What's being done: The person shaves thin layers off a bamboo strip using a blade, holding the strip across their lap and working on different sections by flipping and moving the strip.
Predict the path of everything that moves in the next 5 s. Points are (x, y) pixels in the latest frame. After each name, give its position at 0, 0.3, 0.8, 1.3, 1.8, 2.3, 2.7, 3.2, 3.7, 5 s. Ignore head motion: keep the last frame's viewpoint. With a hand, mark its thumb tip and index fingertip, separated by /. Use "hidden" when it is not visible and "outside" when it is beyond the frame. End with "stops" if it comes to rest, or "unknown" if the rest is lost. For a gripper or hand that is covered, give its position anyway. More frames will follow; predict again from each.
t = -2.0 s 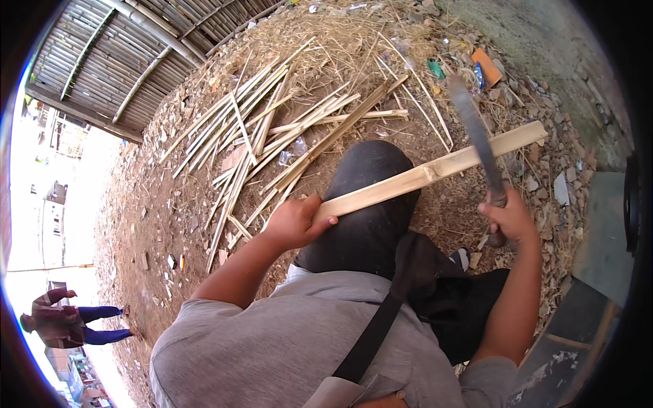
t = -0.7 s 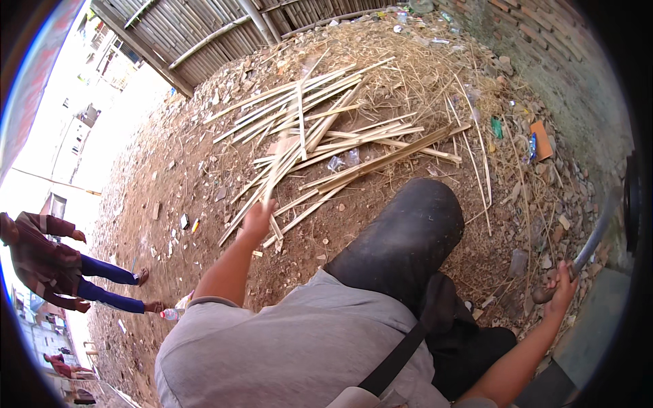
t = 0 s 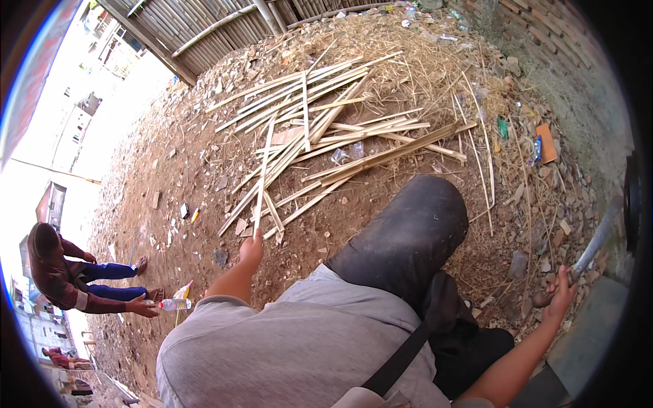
machete: (594, 245) (586, 248) (581, 238) (572, 227) (512, 228) (497, 225) (504, 227) (482, 213) (477, 220) (529, 216)
flat bamboo strip: (263, 173) (321, 132) (448, 143) (467, 198) (473, 221) (475, 221) (476, 223) (476, 221) (474, 220) (468, 214)
left hand: (257, 229)/(257, 246) (287, 208)/(291, 223) (349, 217)/(339, 209) (363, 234)/(361, 226) (373, 237)/(365, 230) (378, 235)/(364, 230) (381, 236)/(364, 230) (378, 232)/(364, 228) (379, 228)/(366, 227) (375, 224)/(360, 222)
right hand: (565, 266)/(566, 270) (562, 265)/(562, 269) (555, 263)/(557, 267) (547, 262)/(551, 267) (513, 258)/(523, 258) (504, 261)/(515, 262) (505, 257)/(513, 258) (492, 255)/(500, 252) (495, 256)/(501, 250) (516, 252)/(523, 246)

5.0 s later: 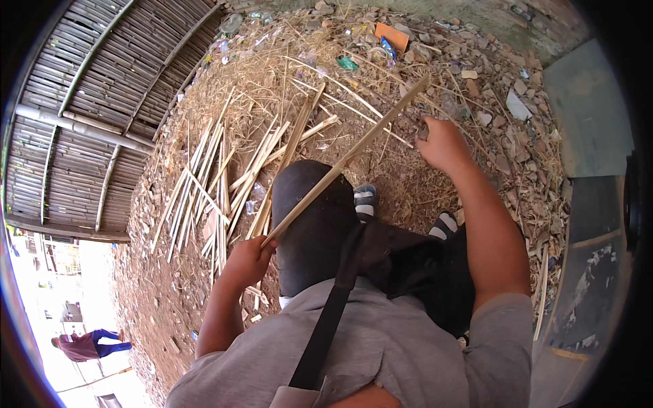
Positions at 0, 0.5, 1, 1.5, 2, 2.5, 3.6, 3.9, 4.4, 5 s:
machete: (393, 110) (364, 137) (346, 148) (323, 174) (368, 125) (332, 162) (378, 126) (332, 168) (398, 112) (397, 129)
right hand: (413, 146)/(416, 135) (397, 159)/(399, 149) (402, 162)/(403, 150) (389, 173)/(390, 161) (398, 159)/(397, 146) (397, 174)/(399, 158) (403, 163)/(404, 154) (399, 179)/(401, 165) (422, 158)/(427, 149) (417, 163)/(423, 145)

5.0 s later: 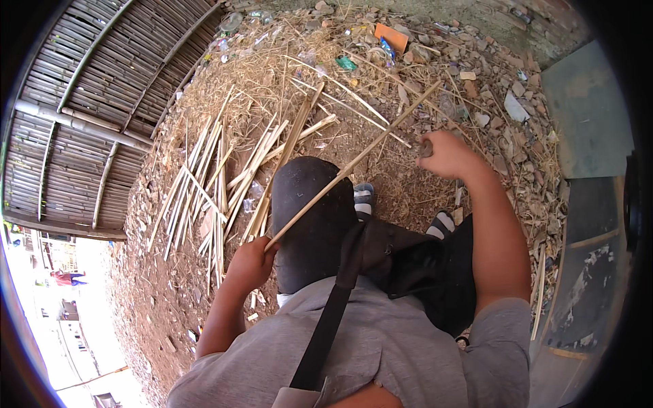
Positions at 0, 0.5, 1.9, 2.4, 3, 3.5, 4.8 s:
machete: (400, 129) (428, 109) (342, 148) (374, 102) (403, 88) (400, 90) (331, 165)
right hand: (419, 163)/(425, 145) (419, 140)/(433, 129) (390, 187)/(393, 159) (406, 153)/(416, 142) (427, 144)/(435, 140) (422, 150)/(429, 142) (385, 178)/(386, 165)

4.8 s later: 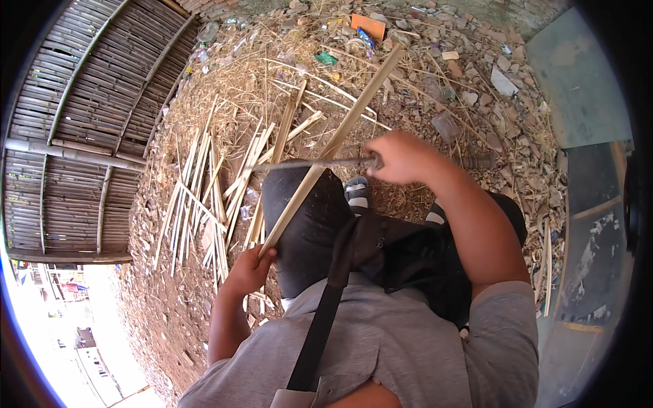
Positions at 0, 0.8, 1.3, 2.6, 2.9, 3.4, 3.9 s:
machete: (318, 163) (419, 54) (437, 70) (457, 150) (456, 150) (428, 121) (356, 66)
long bamboo strip: hidden hidden hidden (270, 162) (281, 163) (270, 148) (248, 75)
left hand: (274, 251)/(273, 261) (168, 244)/(144, 237) (255, 248)/(250, 246) (247, 202)/(240, 196) (250, 205)/(242, 199) (243, 191)/(236, 190) (241, 150)/(232, 150)
right hand: (375, 170)/(375, 156) (424, 108)/(436, 108) (458, 122)/(469, 118) (485, 175)/(492, 163) (486, 176)/(492, 164) (460, 156)/(469, 145) (380, 120)/(394, 109)

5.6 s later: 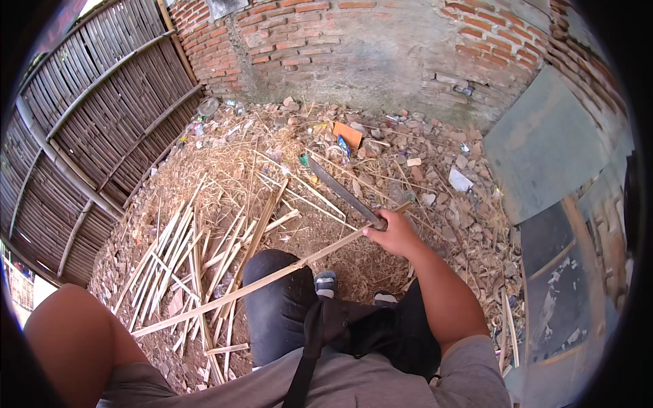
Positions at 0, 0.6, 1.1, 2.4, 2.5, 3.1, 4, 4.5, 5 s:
machete: (345, 194) (344, 193) (342, 197) (339, 194) (336, 193) (342, 196) (343, 196) (341, 191) (321, 223)

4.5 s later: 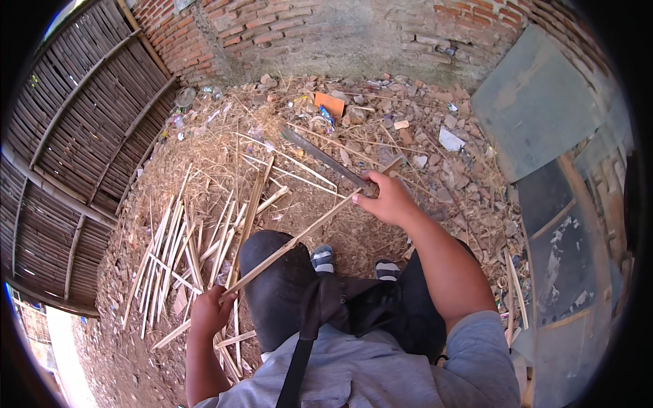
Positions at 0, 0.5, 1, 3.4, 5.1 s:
machete: (329, 161) (311, 198) (324, 204) (293, 204) (307, 195)
long bamboo strip: (286, 248) (293, 238) (300, 233) (292, 223) (298, 234)
left hand: (235, 297)/(224, 293) (254, 295)/(241, 296) (257, 290)/(243, 293) (259, 282)/(246, 291) (257, 292)/(243, 301)
right hand: (356, 198)/(364, 182) (357, 211)/(358, 185) (355, 218)/(361, 204) (351, 216)/(350, 204) (354, 219)/(351, 209)

